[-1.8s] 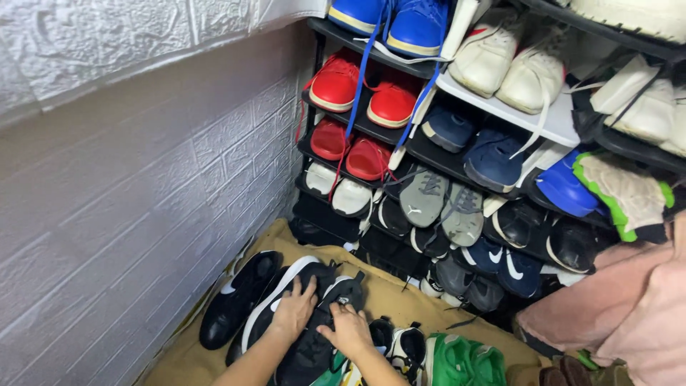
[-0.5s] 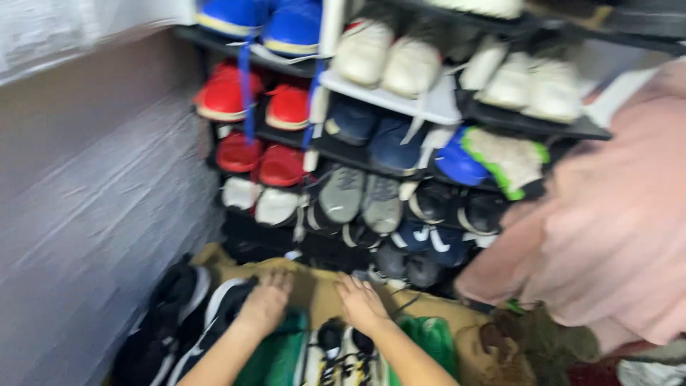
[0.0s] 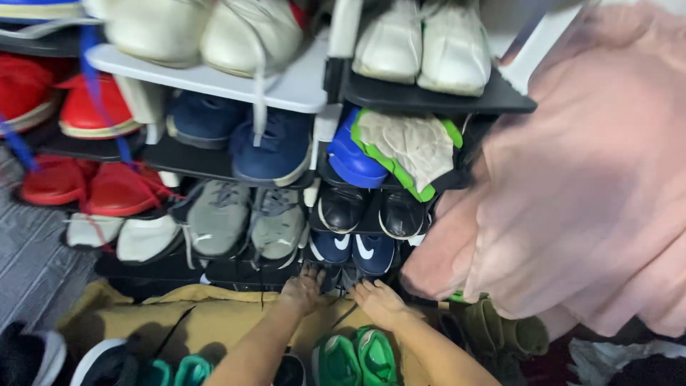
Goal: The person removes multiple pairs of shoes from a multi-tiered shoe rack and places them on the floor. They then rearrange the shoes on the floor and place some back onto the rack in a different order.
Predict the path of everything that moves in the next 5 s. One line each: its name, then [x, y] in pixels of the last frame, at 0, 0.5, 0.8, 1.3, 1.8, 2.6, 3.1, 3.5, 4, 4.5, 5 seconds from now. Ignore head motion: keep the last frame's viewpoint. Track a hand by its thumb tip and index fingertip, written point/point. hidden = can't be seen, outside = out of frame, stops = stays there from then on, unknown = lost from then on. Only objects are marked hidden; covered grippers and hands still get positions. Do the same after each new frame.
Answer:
dark gray lace-up sneaker: [319, 279] [322, 274] [324, 271] [273, 364] outside outside stops
dark gray lace-up sneaker: [356, 281] [363, 281] [367, 282] [342, 350] outside [222, 383] stops
navy Nike sneaker: [331, 246] [331, 246] [331, 246] [331, 246] [331, 246] [331, 246] [331, 246] [331, 246] [334, 260] [325, 274] [320, 289]
navy Nike sneaker: [373, 252] [373, 252] [373, 252] [373, 252] [373, 252] [373, 252] [373, 252] [373, 252] [371, 267] [374, 265] [394, 291]
left hand: [318, 299]/[320, 275] [332, 273]/[343, 256] [327, 301]/[341, 284] outside/[291, 384] outside outside [309, 331]/[311, 299] [339, 285]/[344, 247] [332, 276]/[346, 244] [333, 308]/[343, 285] [322, 340]/[340, 304]
right hand: [364, 302]/[352, 287] [360, 278]/[353, 259] [360, 325]/[349, 286] outside/[319, 380] outside outside/[345, 351] [376, 309]/[376, 285] [366, 294]/[370, 250] [365, 294]/[362, 249] [365, 289]/[361, 245] [404, 331]/[377, 290]

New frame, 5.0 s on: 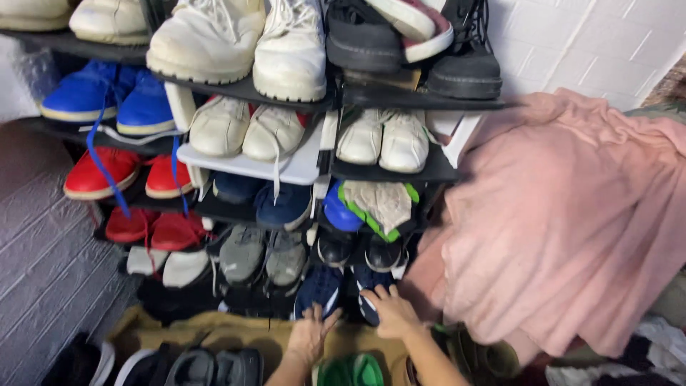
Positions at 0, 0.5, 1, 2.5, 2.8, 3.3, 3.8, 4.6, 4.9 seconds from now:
navy Nike sneaker: [318, 293] [314, 305] outside [89, 371] [73, 372] [77, 377] stops
navy Nike sneaker: [374, 292] [382, 301] [362, 372] [174, 358] [151, 367] [145, 367] [135, 366] [147, 358] [147, 358]
left hand: [320, 338]/[336, 309] [308, 368]/[328, 346] outside outside outside outside outside/[135, 363] [249, 283]/[253, 264] [259, 268]/[262, 267]
right hand: [384, 326]/[363, 293] [397, 362]/[373, 338] [361, 365]/[345, 350] outside outside outside [284, 344]/[276, 341] [287, 290]/[284, 276] [291, 288]/[288, 274]

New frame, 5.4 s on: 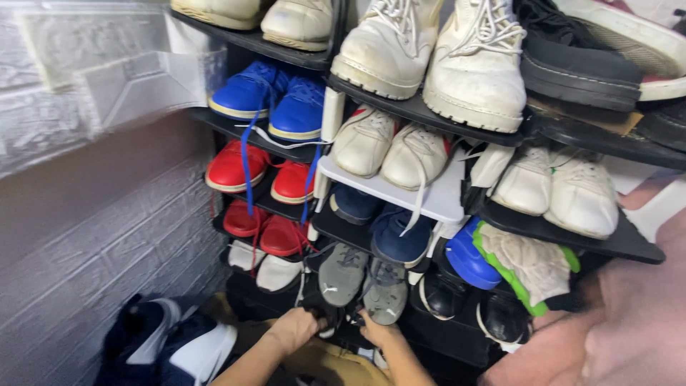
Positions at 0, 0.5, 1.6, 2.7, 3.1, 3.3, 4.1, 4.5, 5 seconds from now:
black mesh sneaker with white sole: [322, 316] [252, 334] [231, 375] [238, 363] [236, 353] [230, 350] [247, 353] stops
black mesh sneaker with white sole: [359, 320] [366, 320] [377, 358] outside [286, 385] outside stops
white sneaker with black stripes: [245, 255] [245, 255] [245, 255] [245, 255] [245, 255] [245, 255] [245, 255] [245, 255] [228, 253]
white sneaker with black stripes: [279, 272] [279, 272] [279, 272] [279, 272] [279, 272] [279, 272] [279, 272] [279, 272] [262, 270]
left hand: [311, 340]/[324, 322] outside/[242, 379] outside outside outside outside unknown
right hand: [363, 330]/[360, 308] [369, 331]/[362, 318] outside/[406, 375] outside outside outside [259, 312]/[257, 297] [252, 306]/[269, 267] [256, 294]/[260, 275]

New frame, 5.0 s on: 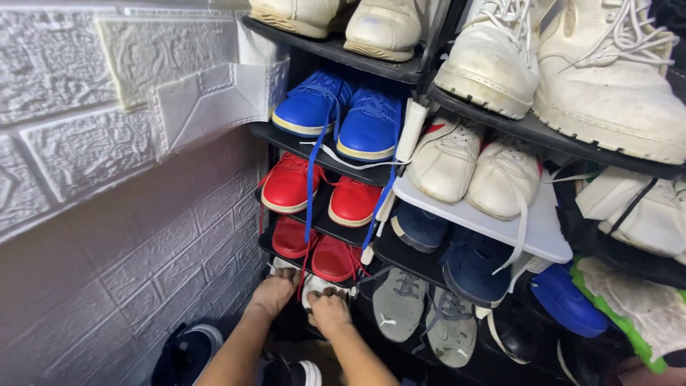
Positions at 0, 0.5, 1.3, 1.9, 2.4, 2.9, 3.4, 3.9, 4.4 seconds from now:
white sneaker with black stripes: [283, 270] [269, 295] outside outside outside outside outside outside outside
white sneaker with black stripes: [322, 292] [331, 304] [338, 381] outside outside outside outside stops
left hand: [289, 286]/[297, 272] [246, 335]/[258, 305] outside outside outside outside outside outside/[386, 361] [388, 342]/[412, 312]
right hand: [312, 317]/[316, 295] [335, 329]/[326, 314] outside outside outside outside outside outside/[459, 356] outside/[431, 350]

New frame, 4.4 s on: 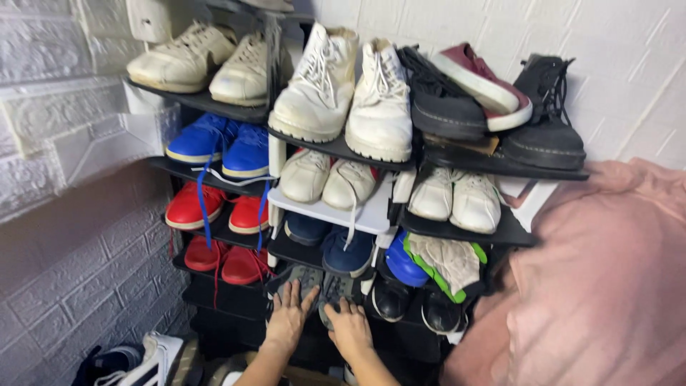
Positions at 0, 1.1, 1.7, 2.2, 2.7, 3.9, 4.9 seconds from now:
gray Puma sneaker: [300, 287] [296, 297] outside outside outside hidden outside
gray Puma sneaker: [339, 295] [362, 307] outside outside outside hidden outside
black leather Nike shoe: [442, 312] [442, 312] [442, 312] [442, 312] [442, 312] [424, 310] [450, 329]
left hand: [298, 311]/[315, 284] [288, 351]/[307, 310] outside outside outside [378, 335]/[395, 298] [372, 358]/[399, 332]
right hand: [331, 335]/[327, 307] [383, 359]/[386, 338] outside outside outside [422, 335]/[410, 301] outside/[453, 369]

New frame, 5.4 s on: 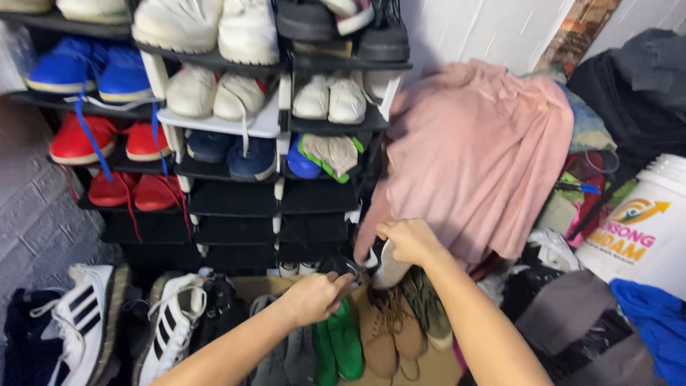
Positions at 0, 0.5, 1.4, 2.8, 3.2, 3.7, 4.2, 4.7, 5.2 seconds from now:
black leather Nike shoe: [341, 273] [329, 321] [329, 325] hidden hidden hidden hidden hidden hidden
black leather Nike shoe: [384, 261] [366, 265] [357, 327] hidden hidden hidden hidden hidden hidden
green and beige work glove: [330, 154] [330, 154] [330, 154] [351, 190] [314, 193] [319, 197] [319, 197] [319, 197] hidden
blue and white sneaker: hidden hidden hidden [343, 151] [343, 151] [336, 157] [339, 153] [349, 175] [358, 171]
left hand: [336, 303]/[350, 275] [346, 359]/[345, 348] [334, 360]/[341, 358] [248, 201]/[250, 169] [249, 203]/[252, 166] [271, 200]/[260, 164] [311, 181]/[319, 167] [301, 183]/[319, 173] [306, 223]/[326, 194]
right hand: [395, 243]/[382, 236] [386, 269]/[376, 258] [356, 368]/[354, 361] [346, 190]/[350, 186] [326, 185]/[328, 188] [324, 174]/[328, 147] [333, 173]/[334, 145] [345, 219]/[343, 186] [360, 217]/[372, 174]

